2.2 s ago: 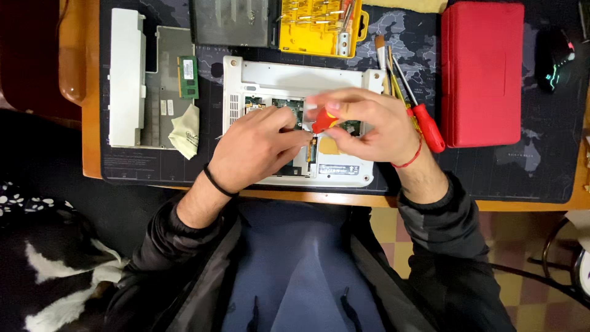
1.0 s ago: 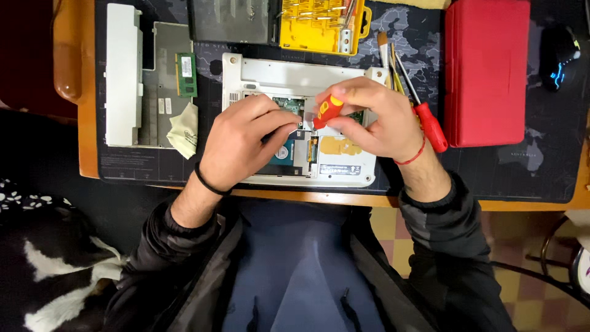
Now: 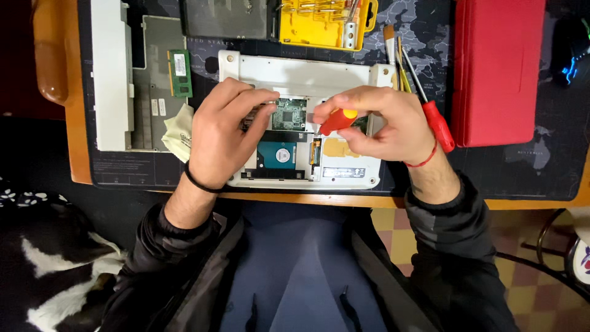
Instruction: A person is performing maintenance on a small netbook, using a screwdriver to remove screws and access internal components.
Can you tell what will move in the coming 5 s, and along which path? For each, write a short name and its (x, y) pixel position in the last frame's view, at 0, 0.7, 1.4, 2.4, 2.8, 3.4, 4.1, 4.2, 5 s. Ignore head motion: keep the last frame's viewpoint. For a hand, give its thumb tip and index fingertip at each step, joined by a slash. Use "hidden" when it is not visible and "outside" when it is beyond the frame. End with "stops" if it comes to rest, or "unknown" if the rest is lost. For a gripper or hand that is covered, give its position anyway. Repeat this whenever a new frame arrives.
red and yellow precision screwdriver: (336, 121) (331, 124) (328, 132) (330, 126) (329, 124) (333, 129) (332, 138) (334, 139) (336, 126)
right hand: (326, 132)/(329, 102) (325, 132)/(317, 103) (322, 141)/(316, 131) (321, 140)/(321, 109) (320, 132)/(318, 108) (335, 131)/(318, 120) (342, 139)/(319, 149) (341, 143)/(321, 154) (331, 136)/(326, 113)

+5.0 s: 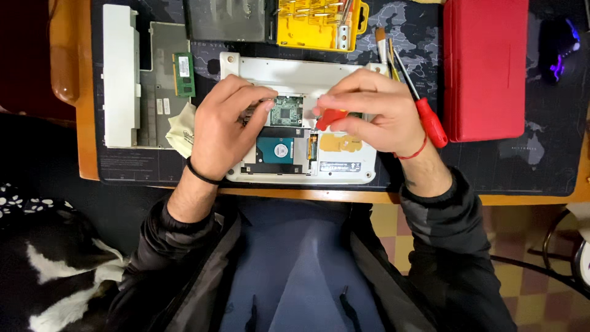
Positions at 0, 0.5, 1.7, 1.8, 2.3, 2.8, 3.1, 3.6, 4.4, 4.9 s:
red and yellow precision screwdriver: (330, 118) (335, 107) (357, 80) (360, 79) (362, 76) (368, 75) (375, 89) (374, 84) (370, 95) (365, 95)
left hand: (269, 99)/(275, 93) (272, 103)/(281, 101) (273, 106)/(278, 99) (274, 107)/(277, 99) (309, 132)/(316, 113) (312, 120)/(313, 122) (302, 113)/(308, 109) (299, 111)/(309, 110) (298, 114)/(302, 99) (299, 111)/(303, 95)
right hand: (326, 128)/(321, 105) (338, 107)/(323, 85) (362, 75)/(354, 56) (366, 74)/(358, 54) (379, 62)/(376, 40) (386, 63)/(386, 40) (392, 101)/(406, 63) (387, 71)/(398, 51) (385, 107)/(405, 79) (376, 110)/(404, 88)

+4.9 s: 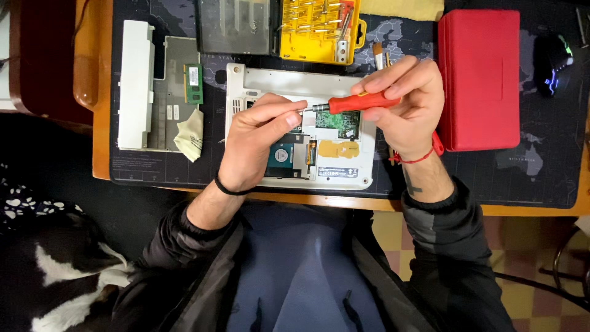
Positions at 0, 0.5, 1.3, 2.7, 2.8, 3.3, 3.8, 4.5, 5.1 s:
red and yellow precision screwdriver: (358, 102) (350, 100) (356, 98) (351, 113) (351, 113) (349, 117) (349, 121) stops
left hand: (297, 117)/(301, 102) (293, 111)/(296, 101) (292, 111)/(286, 87) (295, 132)/(298, 127) (296, 134)/(298, 127) (300, 139)/(302, 136) (304, 142)/(301, 141) (300, 136)/(300, 139) (303, 140)/(300, 142)
right hand: (369, 116)/(394, 95) (348, 113)/(369, 87) (357, 102)/(366, 89) (351, 118)/(340, 91) (350, 119)/(340, 92) (349, 123)/(336, 98) (346, 127)/(334, 105) stops

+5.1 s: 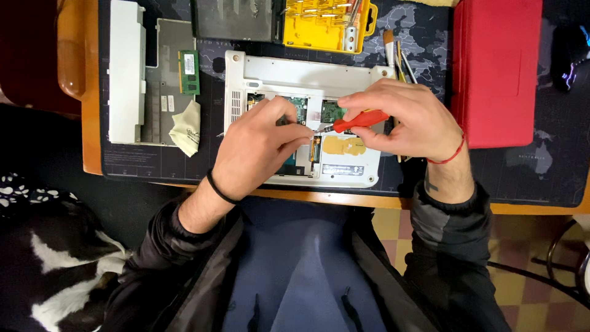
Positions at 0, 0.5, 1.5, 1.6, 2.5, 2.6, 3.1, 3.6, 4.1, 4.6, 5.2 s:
red and yellow precision screwdriver: (357, 121) (358, 120) (359, 117) (359, 117) (353, 101) (354, 102) (357, 97) (344, 100) (338, 104) (335, 106) (333, 125)
left hand: (307, 136)/(305, 138) (295, 129)/(298, 145) (298, 129)/(300, 144) (299, 135)/(300, 144) (294, 128)/(297, 143) (297, 129)/(298, 144) (293, 132)/(295, 144) (291, 128)/(288, 116) (273, 114)/(278, 99) stops
right hand: (352, 124)/(342, 104) (353, 124)/(342, 102) (355, 124)/(344, 95) (355, 124)/(344, 94) (339, 116)/(354, 88) (338, 117)/(352, 89) (340, 118)/(349, 55) (332, 116)/(336, 62) (330, 124)/(336, 72) (327, 126)/(331, 76) (322, 135)/(319, 102)

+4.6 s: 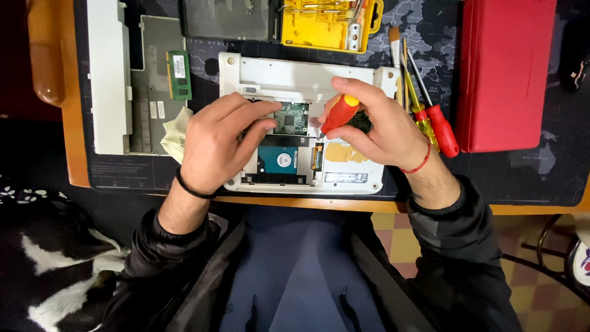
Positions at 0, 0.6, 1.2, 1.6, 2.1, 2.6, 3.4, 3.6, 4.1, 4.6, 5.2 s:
red and yellow precision screwdriver: (339, 114) (336, 134) (335, 133) (336, 136) (338, 137) (333, 141) (328, 141) (337, 133) (339, 125) (339, 129) (337, 131)
right hand: (330, 134)/(336, 83) (324, 143)/(323, 111) (337, 141)/(334, 117) (335, 141)/(333, 125) (329, 142)/(344, 128) (316, 147)/(334, 135) (334, 139)/(321, 140) (331, 139)/(333, 125) (332, 131)/(339, 111) (330, 136)/(336, 117) (331, 137)/(336, 120)

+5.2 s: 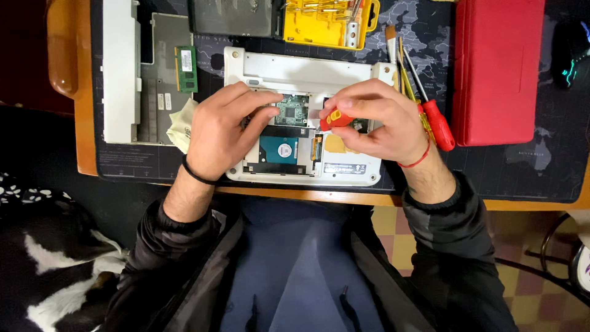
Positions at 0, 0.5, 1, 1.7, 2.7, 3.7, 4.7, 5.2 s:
red and yellow precision screwdriver: (336, 118) (329, 122) (326, 123) (330, 124) (328, 124) (329, 123) (330, 125) (326, 127)
right hand: (330, 125)/(335, 106) (326, 127)/(323, 111) (330, 121)/(320, 111) (330, 128)/(325, 112) (326, 127)/(323, 117) (335, 129)/(327, 120) (326, 138)/(330, 117) (332, 131)/(323, 126)

